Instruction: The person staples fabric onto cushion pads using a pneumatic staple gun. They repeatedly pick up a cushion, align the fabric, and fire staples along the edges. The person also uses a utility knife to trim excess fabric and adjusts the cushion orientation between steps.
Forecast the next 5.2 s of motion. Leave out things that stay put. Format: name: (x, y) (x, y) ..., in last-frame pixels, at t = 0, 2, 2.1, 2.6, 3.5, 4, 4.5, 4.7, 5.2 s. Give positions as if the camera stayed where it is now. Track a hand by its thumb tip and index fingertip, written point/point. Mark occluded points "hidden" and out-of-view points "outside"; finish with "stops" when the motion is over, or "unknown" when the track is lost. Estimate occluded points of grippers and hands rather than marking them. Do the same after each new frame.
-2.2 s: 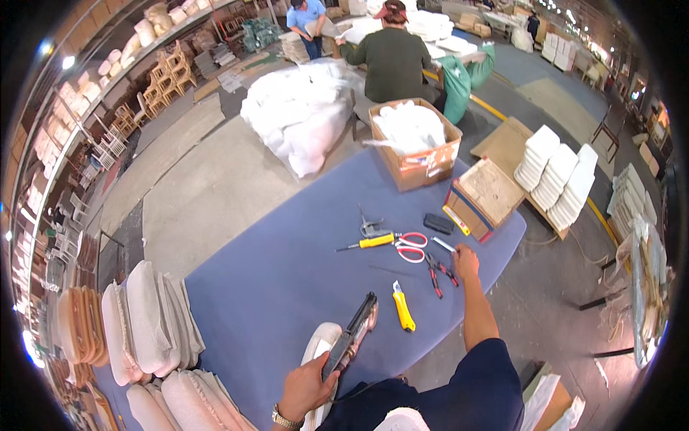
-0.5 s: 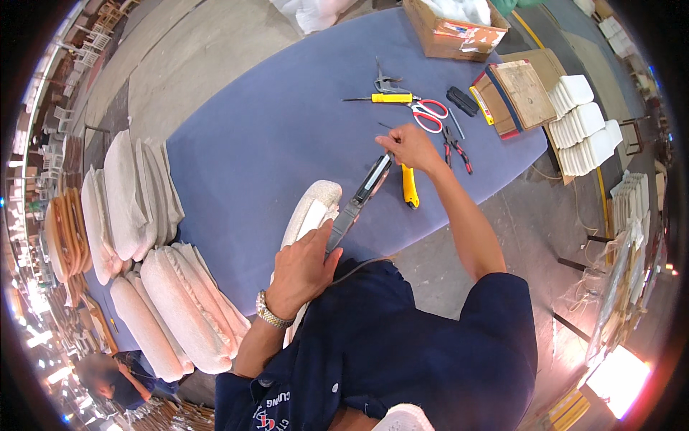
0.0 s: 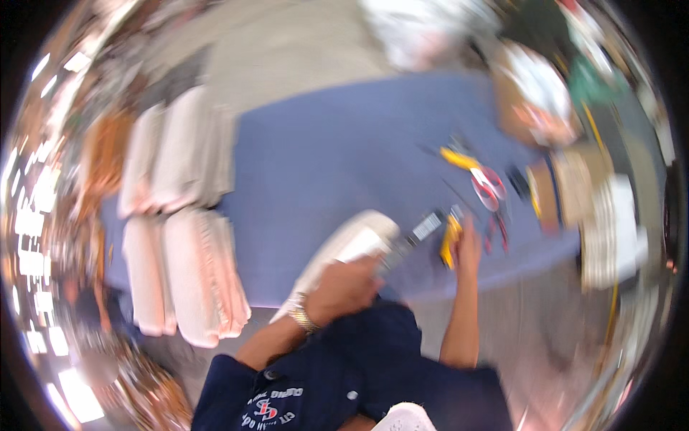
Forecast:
silver pneumatic staple gun: (407, 242) (452, 263) (449, 267) (411, 264) (406, 265) (407, 259) (414, 267) (430, 266) (407, 263)
beige fabric-covered cushion pad: (334, 259) (352, 284) (353, 286) (340, 274) stops
left hand: (379, 286)/(379, 257) (368, 263)/(362, 215) (370, 269)/(367, 221) (377, 265)/(382, 221) (373, 259)/(383, 229) (378, 258)/(385, 227) (380, 256)/(379, 219) (382, 257)/(382, 224) (374, 258)/(383, 228)
right hand: (468, 219)/(451, 231) (445, 276)/(454, 264) (441, 277)/(450, 266) (401, 284)/(414, 269) (390, 281)/(404, 275) (397, 278)/(409, 270) (403, 283)/(411, 274) (412, 280)/(421, 269) (393, 280)/(401, 272)

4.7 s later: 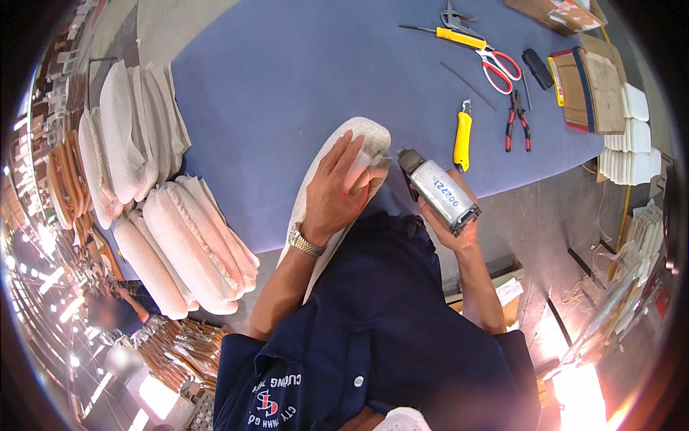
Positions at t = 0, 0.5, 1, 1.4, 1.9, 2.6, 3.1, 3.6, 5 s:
silver pneumatic staple gun: (437, 193) (404, 194) (411, 195) (463, 166) (410, 125) stops
beige fabric-covered cushion pad: (328, 198) (332, 194) (336, 193) (335, 204) (309, 209) (301, 193) (296, 212) (298, 211) (325, 211)
left hand: (373, 177)/(362, 138) (363, 181)/(364, 143) (371, 182)/(371, 145) (384, 189)/(370, 147) (333, 173)/(319, 141) (289, 136)/(289, 132) (315, 146)/(313, 144) (335, 165)/(331, 165) (366, 166)/(360, 139)
right hand: (418, 202)/(427, 187) (394, 204)/(402, 193) (402, 208)/(409, 193) (448, 163)/(452, 153) (367, 132)/(366, 132) (331, 156)/(326, 141) (332, 130)/(333, 123) (332, 135)/(339, 128) (466, 142)/(470, 134)

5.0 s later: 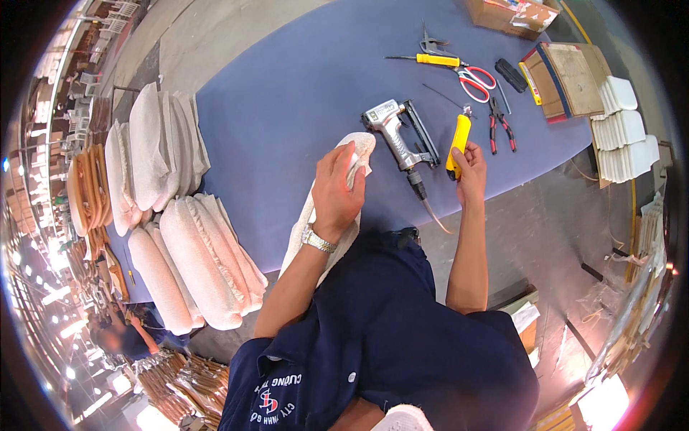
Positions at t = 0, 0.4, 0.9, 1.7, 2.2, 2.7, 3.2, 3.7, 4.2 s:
beige fabric-covered cushion pad: (326, 210) (333, 225) (326, 214) (332, 217) (328, 217) (326, 219) (328, 220) (328, 217) (341, 213)
yellow utility knife: (459, 143) (344, 155) (320, 173) (338, 165) (340, 162) (338, 166) (329, 180) (318, 179) (327, 179)
left hand: (361, 169)/(355, 145) (337, 148)/(345, 143) (333, 181)/(328, 167) (340, 183)/(335, 163) (341, 177)/(335, 161) (340, 181)/(336, 165) (336, 193)/(333, 176) (330, 187)/(326, 170) (336, 190)/(331, 169)
right hand: (453, 150)/(457, 143) (355, 175)/(362, 160) (366, 161)/(373, 165) (365, 164)/(364, 166) (364, 160)/(364, 163) (367, 154)/(368, 159) (370, 157)/(369, 161) (366, 166)/(381, 164) (380, 171)/(383, 179)

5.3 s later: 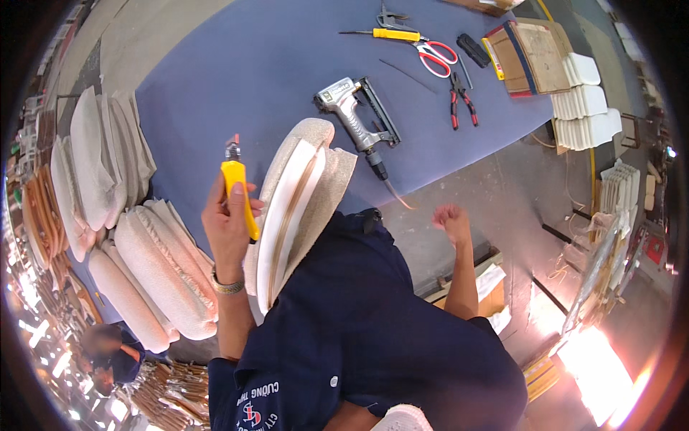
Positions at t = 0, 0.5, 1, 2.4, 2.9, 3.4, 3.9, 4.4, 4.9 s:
beige fabric-covered cushion pad: (295, 210) (295, 210) (295, 210) (248, 200) (263, 187) (247, 203) (206, 221) (201, 211) (195, 210)
yellow utility knife: (237, 189) (343, 174) (429, 113) (402, 128) stops
left hand: (241, 181)/(241, 166) (361, 188)/(350, 158) (255, 273)/(261, 269) (243, 232)/(256, 219) (263, 229)/(269, 218) (252, 231)/(266, 212) (246, 259)/(230, 256) (241, 254)/(220, 249) (239, 253)/(217, 245)
right hand: (440, 210)/(437, 208) (388, 148)/(360, 131) (419, 83)/(427, 82) (240, 231)/(239, 215) (297, 212)/(320, 222) (251, 224)/(282, 224) (226, 241)/(229, 238) (230, 248)/(228, 241) (222, 248)/(223, 241)

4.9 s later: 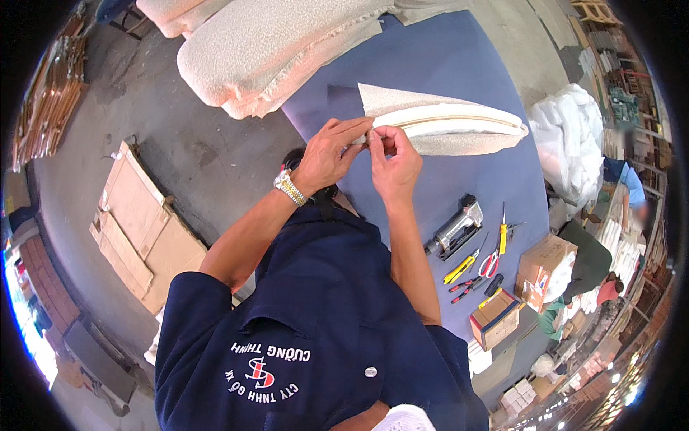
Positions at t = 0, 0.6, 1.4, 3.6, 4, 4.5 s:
silver pneumatic staple gun: (458, 227) (458, 227) (458, 230) (381, 171) (382, 170) (383, 188)
beige fabric-covered cushion pad: (439, 123) (429, 119) (437, 109) (432, 129) (433, 130) (434, 137)
left hand: (357, 148)/(370, 123) (367, 156)/(375, 130) (355, 122)/(361, 100) (350, 151)/(366, 124) (355, 156)/(364, 125) (355, 160)/(367, 126)
right hand: (372, 134)/(377, 133) (383, 143)/(385, 146) (445, 234)/(469, 235) (368, 195)/(383, 169) (372, 188)/(383, 172) (371, 201)/(381, 189)

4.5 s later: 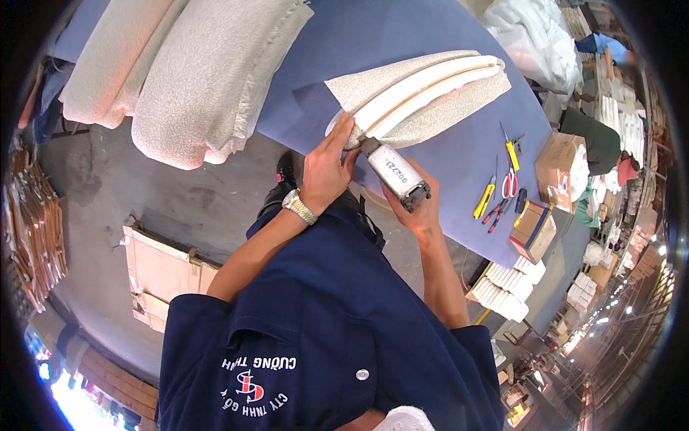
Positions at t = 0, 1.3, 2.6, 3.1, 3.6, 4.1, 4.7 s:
silver pneumatic staple gun: (395, 175) (470, 193) stops
beige fabric-covered cushion pad: (418, 99) (420, 121) (415, 110) (414, 111) (427, 108) (429, 111) (434, 108)
left hand: (353, 152)/(351, 117) (371, 182)/(367, 143) (375, 159)/(401, 150) (376, 162)/(405, 155) (384, 162)/(400, 129) (397, 161)/(398, 125) (405, 155)/(398, 122)
right hand: (385, 185)/(390, 170) (469, 173)/(474, 164) (403, 148)/(398, 167) (409, 158)/(402, 167) (415, 143)/(412, 168) (419, 142)/(418, 167) (417, 146)/(417, 172)

